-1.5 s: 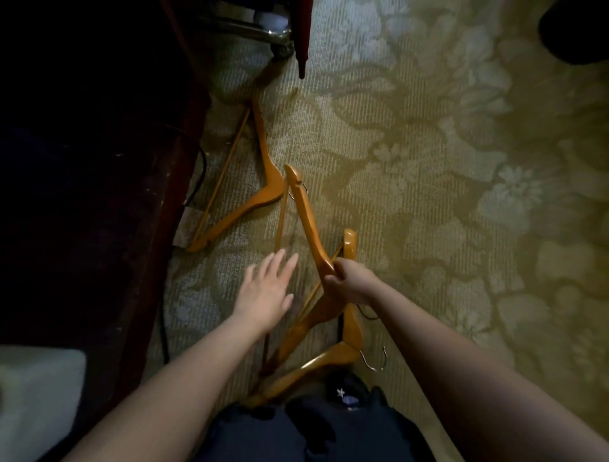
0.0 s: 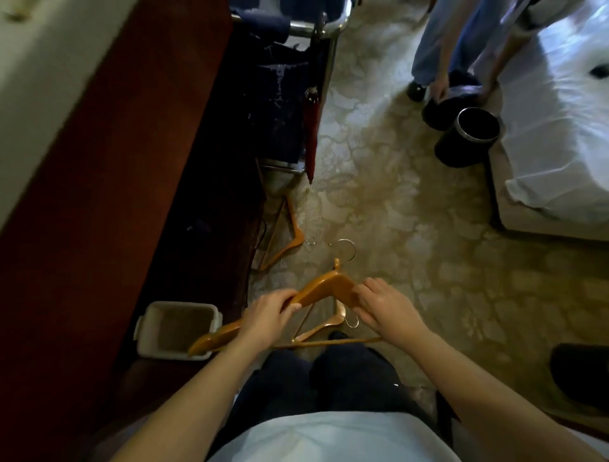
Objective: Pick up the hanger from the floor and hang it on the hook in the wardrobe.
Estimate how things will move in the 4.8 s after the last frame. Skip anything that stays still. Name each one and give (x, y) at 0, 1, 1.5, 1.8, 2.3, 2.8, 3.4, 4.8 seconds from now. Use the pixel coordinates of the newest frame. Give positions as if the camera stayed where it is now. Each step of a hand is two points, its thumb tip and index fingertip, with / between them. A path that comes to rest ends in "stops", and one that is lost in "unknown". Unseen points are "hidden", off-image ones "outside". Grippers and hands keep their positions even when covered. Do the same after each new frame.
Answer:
wooden hanger with notched shoulders: (331, 285) (287, 387) outside outside outside hidden hidden hidden
left hand: (300, 302)/(301, 293) (297, 433)/(295, 432) outside outside outside unknown
right hand: (355, 319)/(354, 299) (307, 376)/(294, 365) outside outside outside unknown

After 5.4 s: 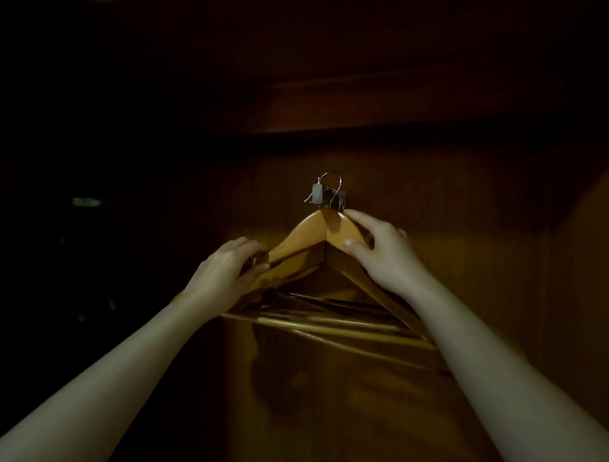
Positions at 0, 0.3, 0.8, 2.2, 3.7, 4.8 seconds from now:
wooden hanger with notched shoulders: (325, 227) (317, 241) (323, 241) (324, 242) (318, 250) hidden
left hand: (266, 262)/(269, 245) (262, 277)/(265, 261) (278, 275)/(275, 245) (273, 276)/(279, 257) outside unknown
right hand: (345, 238)/(344, 200) (335, 253)/(338, 216) (339, 255)/(341, 216) (341, 267)/(351, 224) outside unknown

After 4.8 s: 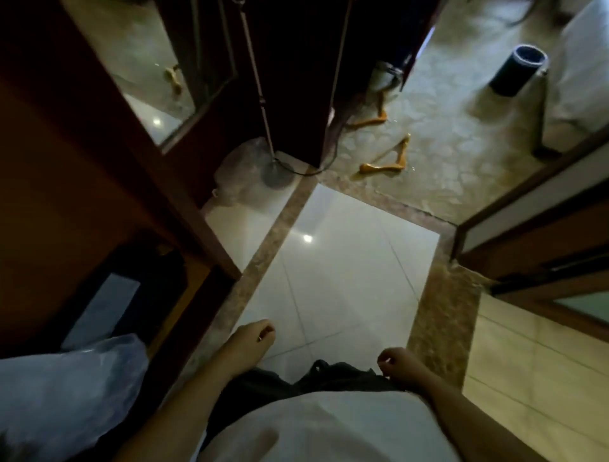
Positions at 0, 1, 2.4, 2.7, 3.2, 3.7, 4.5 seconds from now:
wide-shouldered wooden hanger: (399, 165) (399, 165) (399, 165) (399, 165) (399, 165) (399, 165) (406, 155)
left hand: (272, 333)/(274, 342) (367, 204)/(362, 211) (431, 89)/(431, 93) (433, 72)/(434, 75) (414, 109)/(410, 113) (394, 146)/(389, 145) (395, 142)/(387, 142)
right hand: (382, 364)/(378, 365) (470, 222)/(462, 226) (504, 86)/(499, 94) (479, 80)/(476, 86) (436, 120)/(434, 125) (410, 154)/(410, 158) (406, 148)/(404, 150)

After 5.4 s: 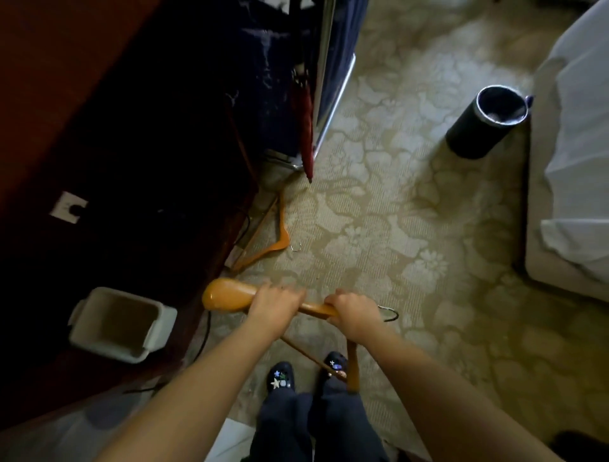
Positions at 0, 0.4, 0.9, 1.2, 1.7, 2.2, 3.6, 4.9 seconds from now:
wide-shouldered wooden hanger: (335, 312) (314, 343) (257, 349) (236, 343) (203, 418) outside hidden hidden
left hand: (292, 303)/(298, 295) (266, 349)/(262, 336) (180, 409)/(175, 402) (174, 429)/(173, 420) outside outside unknown
right hand: (325, 313)/(322, 302) (316, 351)/(302, 330) (304, 367)/(307, 319) (258, 355)/(247, 333) (231, 409)/(230, 399) outside unknown

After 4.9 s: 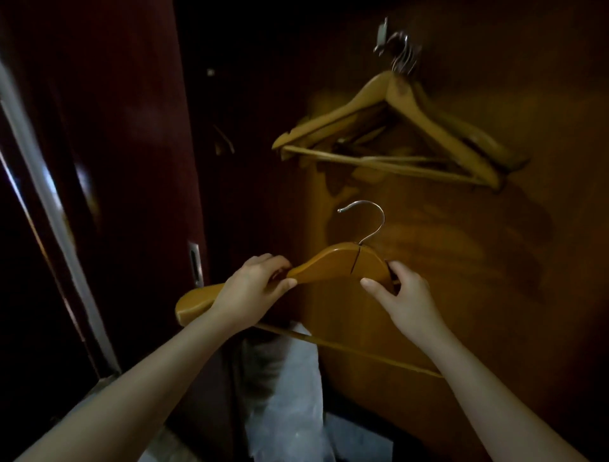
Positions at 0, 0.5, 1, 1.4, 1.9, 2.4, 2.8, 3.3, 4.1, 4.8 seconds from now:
wide-shouldered wooden hanger: (355, 262) (396, 123) (408, 62) (395, 67) (383, 85) (382, 87) (384, 86) (377, 86) hidden hidden
left hand: (296, 278)/(295, 269) (336, 145)/(335, 133) (360, 96)/(361, 79) (351, 100)/(353, 87) (353, 116)/(349, 84) (353, 114)/(353, 93) (353, 126)/(342, 97) (341, 182)/(344, 161) (310, 434)/(303, 441) outside
right hand: (361, 277)/(364, 276) (402, 142)/(417, 117) (417, 75)/(433, 47) (405, 72)/(410, 54) (391, 92)/(408, 61) (392, 97)/(409, 68) (393, 98)/(415, 70) (364, 168)/(372, 156) outside unknown

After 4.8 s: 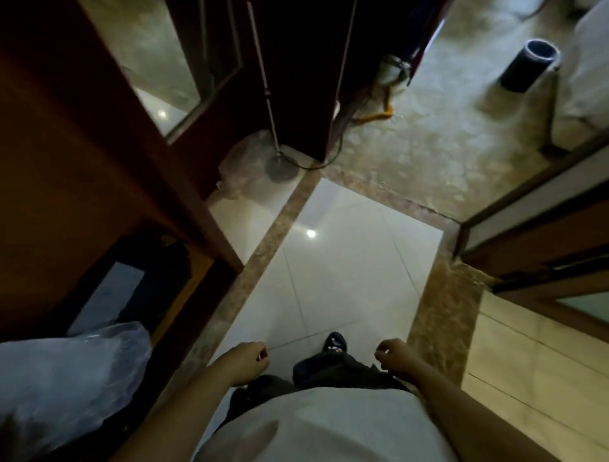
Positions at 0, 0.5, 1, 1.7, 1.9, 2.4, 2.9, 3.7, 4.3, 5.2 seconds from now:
slim wooden hanger: (387, 113) (387, 113) (387, 113) (387, 113) (387, 113) (387, 113) (387, 113) (387, 113) (390, 113) (410, 87)
left hand: (268, 357)/(262, 360) (355, 286)/(355, 292) (380, 198)/(378, 202) (443, 90)/(441, 97) (446, 81)/(444, 86) (449, 54)/(453, 52) (439, 19)/(435, 25) (394, 93)/(389, 95) (382, 110)/(375, 103) (401, 80)/(401, 73)
right hand: (376, 354)/(375, 359) (463, 328)/(456, 334) (463, 222)/(456, 227) (495, 158)/(488, 163) (515, 124)/(507, 131) (516, 55)/(510, 62) (480, 27)/(477, 32) (413, 95)/(413, 98) (393, 109)/(392, 111) (406, 86)/(405, 87)

